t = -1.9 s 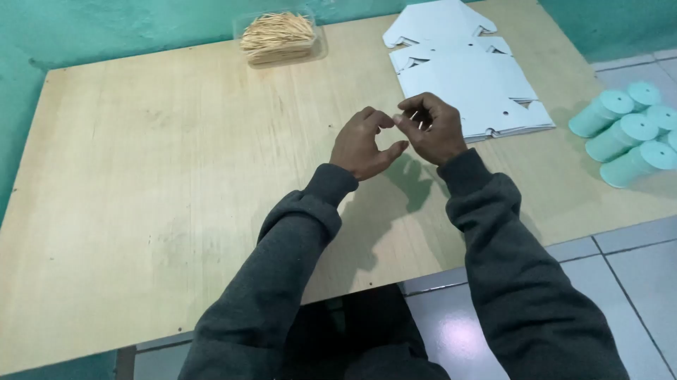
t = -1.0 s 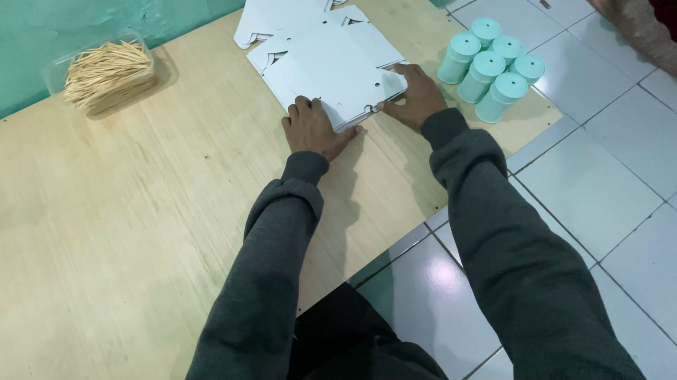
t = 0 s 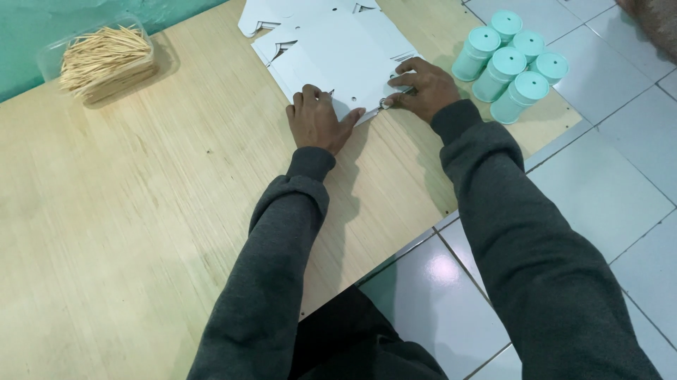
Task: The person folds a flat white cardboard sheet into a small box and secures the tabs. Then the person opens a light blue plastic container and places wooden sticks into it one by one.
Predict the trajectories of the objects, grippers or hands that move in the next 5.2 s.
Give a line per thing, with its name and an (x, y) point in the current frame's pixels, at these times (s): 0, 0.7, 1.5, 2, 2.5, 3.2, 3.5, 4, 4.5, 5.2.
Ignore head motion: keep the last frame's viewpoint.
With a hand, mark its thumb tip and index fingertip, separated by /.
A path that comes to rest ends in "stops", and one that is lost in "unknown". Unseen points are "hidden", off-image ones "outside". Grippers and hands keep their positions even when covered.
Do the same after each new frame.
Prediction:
white cardboard box sheet: (330, 51) (333, 51) (325, 47) (304, 45) (210, 100) (130, 184) (118, 240) (163, 266) (150, 280) (145, 285)
left hand: (361, 110)/(328, 96) (367, 115)/(334, 112) (350, 102)/(337, 94) (304, 99)/(227, 60) (151, 157)/(106, 150) outside/(3, 321) outside (26, 359)/(15, 363) (67, 379)/outside (199, 304)/(201, 295)
right hand: (385, 101)/(391, 83) (371, 111)/(373, 87) (364, 92)/(371, 93) (357, 53)/(356, 46) (311, 74)/(306, 58) (251, 73)/(279, 107) (230, 141)/(245, 155) (253, 180)/(256, 165) (268, 196)/(272, 164) (316, 258)/(258, 247)

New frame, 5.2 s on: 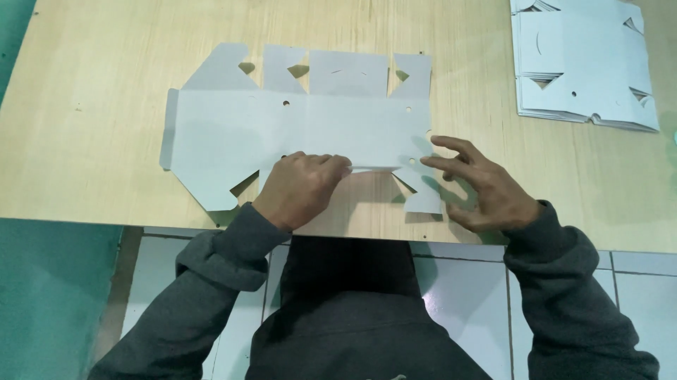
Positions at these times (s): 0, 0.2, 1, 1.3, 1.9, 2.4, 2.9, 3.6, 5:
white cardboard box sheet: (307, 127) (306, 126) (326, 127) (329, 128) (330, 128) (333, 129) (344, 143) (365, 139) (361, 147)
left hand: (342, 171)/(344, 166) (339, 160)/(340, 157) (365, 165)/(365, 161) (370, 166)/(369, 167) (373, 171)/(375, 173) (378, 174)/(386, 170) (388, 103)/(373, 67) (374, 94)/(374, 79) (375, 87)/(388, 91)
right hand: (454, 203)/(421, 160) (441, 211)/(422, 180) (428, 171)/(426, 167) (417, 168)/(411, 169) (412, 170)/(405, 170) (401, 179)/(396, 179) (438, 85)/(454, 66) (461, 86)/(464, 88) (427, 96)/(423, 88)

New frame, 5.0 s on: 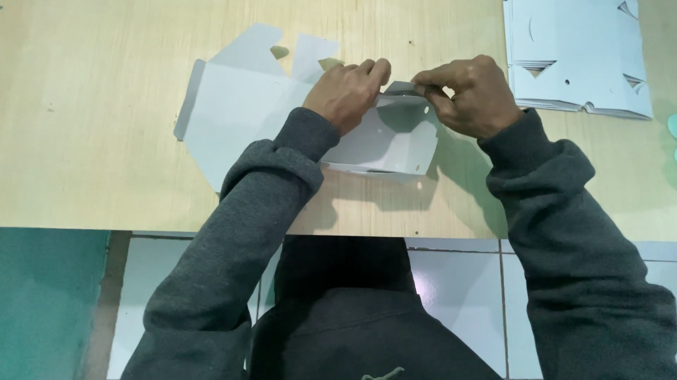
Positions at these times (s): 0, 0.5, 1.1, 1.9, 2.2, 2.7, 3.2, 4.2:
white cardboard box sheet: (351, 141) (347, 140) (332, 131) (330, 127) (332, 126) (336, 121) (337, 114) (348, 134)
left hand: (364, 79)/(377, 83) (375, 87)/(372, 92) (310, 147)/(317, 103) (308, 175)/(308, 173) (322, 169)/(324, 166) (351, 159)/(350, 161) (363, 163)/(365, 165) (354, 93)/(347, 56)
right hand: (416, 88)/(413, 80) (408, 99)/(399, 90) (398, 106)/(402, 66) (398, 173)/(386, 169) (396, 167)/(386, 161) (395, 166)/(384, 160) (394, 169)/(380, 163) (401, 170)/(387, 167)

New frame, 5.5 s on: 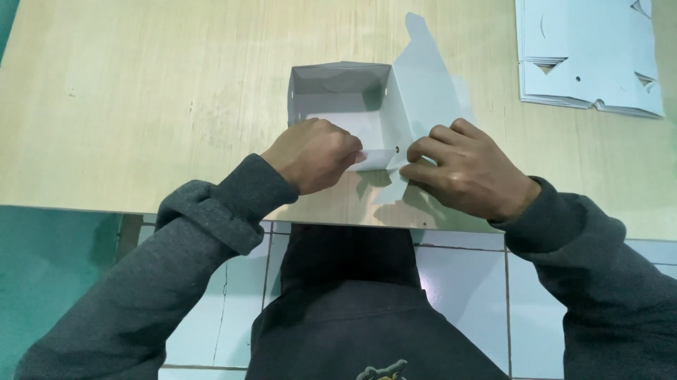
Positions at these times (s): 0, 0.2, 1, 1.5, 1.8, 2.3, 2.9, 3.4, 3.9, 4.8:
left hand: (359, 155)/(342, 161) (356, 151)/(355, 155) (361, 151)/(349, 165) (342, 156)/(354, 158) (343, 160)/(357, 155) (341, 163)/(357, 157) (340, 165)/(347, 168) (341, 166)/(343, 169) (343, 167)/(344, 169) (343, 157)/(339, 169)
right hand: (406, 177)/(407, 171) (398, 166)/(410, 167) (394, 161)/(393, 159) (391, 163)/(382, 161) (390, 153)/(382, 151) (383, 154)/(379, 155) (383, 157)/(375, 158) (379, 165)/(375, 166) (370, 158)/(374, 160) (370, 163)/(370, 167)

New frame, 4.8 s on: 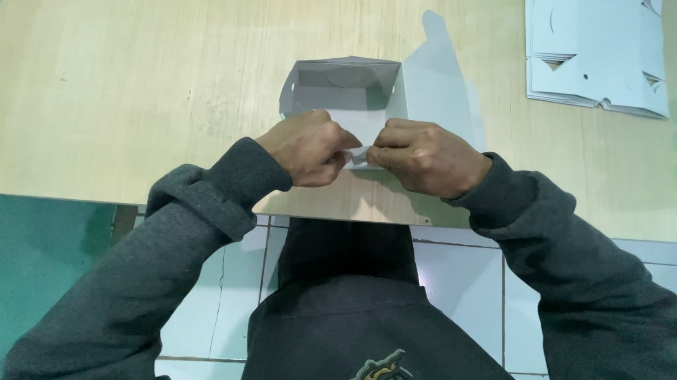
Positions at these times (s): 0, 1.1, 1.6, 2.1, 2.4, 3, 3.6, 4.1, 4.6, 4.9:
white cardboard box sheet: (372, 108) (372, 108) (373, 107) (368, 106) (375, 109) (385, 132) (385, 121) (383, 122) (378, 133) (368, 125)
left hand: (346, 152)/(341, 163) (345, 152)/(351, 152) (343, 158)/(347, 157) (359, 167)/(355, 158) (354, 76)/(351, 48) (321, 118)/(317, 133) (340, 114)/(318, 72) (356, 101)/(324, 36) (326, 162)/(321, 137) (306, 147)/(304, 142)
right hand: (374, 158)/(374, 162) (372, 143)/(373, 152) (365, 156)/(366, 157) (377, 153)/(375, 153) (379, 170)/(387, 165) (436, 156)/(441, 150) (438, 96)/(442, 95) (431, 108)/(428, 121) (425, 152)/(429, 140) (416, 144)/(411, 140)

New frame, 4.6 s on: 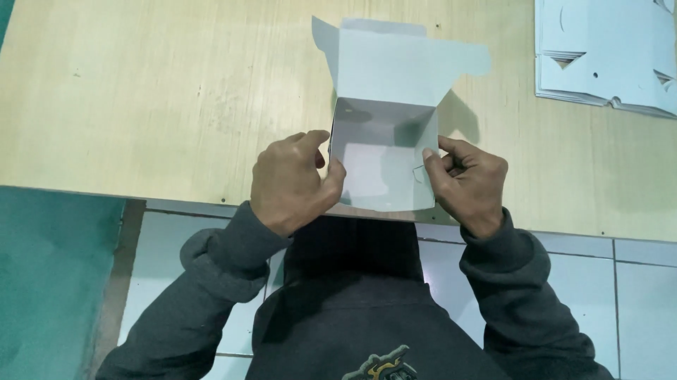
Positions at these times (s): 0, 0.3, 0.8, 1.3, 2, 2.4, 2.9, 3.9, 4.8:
white cardboard box sheet: (385, 132) (373, 125) (329, 111) (237, 100) (75, 78) (13, 65) outside (11, 50) (11, 57)
left hand: (333, 161)/(328, 135) (313, 145)/(312, 140) (282, 131)/(285, 131) (218, 102)/(218, 119) (59, 84)/(83, 91) outside/(14, 68) outside outside (355, 43)/(330, 51)
right hand: (432, 151)/(435, 139) (423, 143)/(417, 138) (392, 126)/(386, 124) (309, 108)/(317, 109) (139, 84)/(161, 86) (68, 73)/(98, 75) (20, 67)/(57, 76) (88, 78)/(105, 58) (380, 82)/(387, 73)

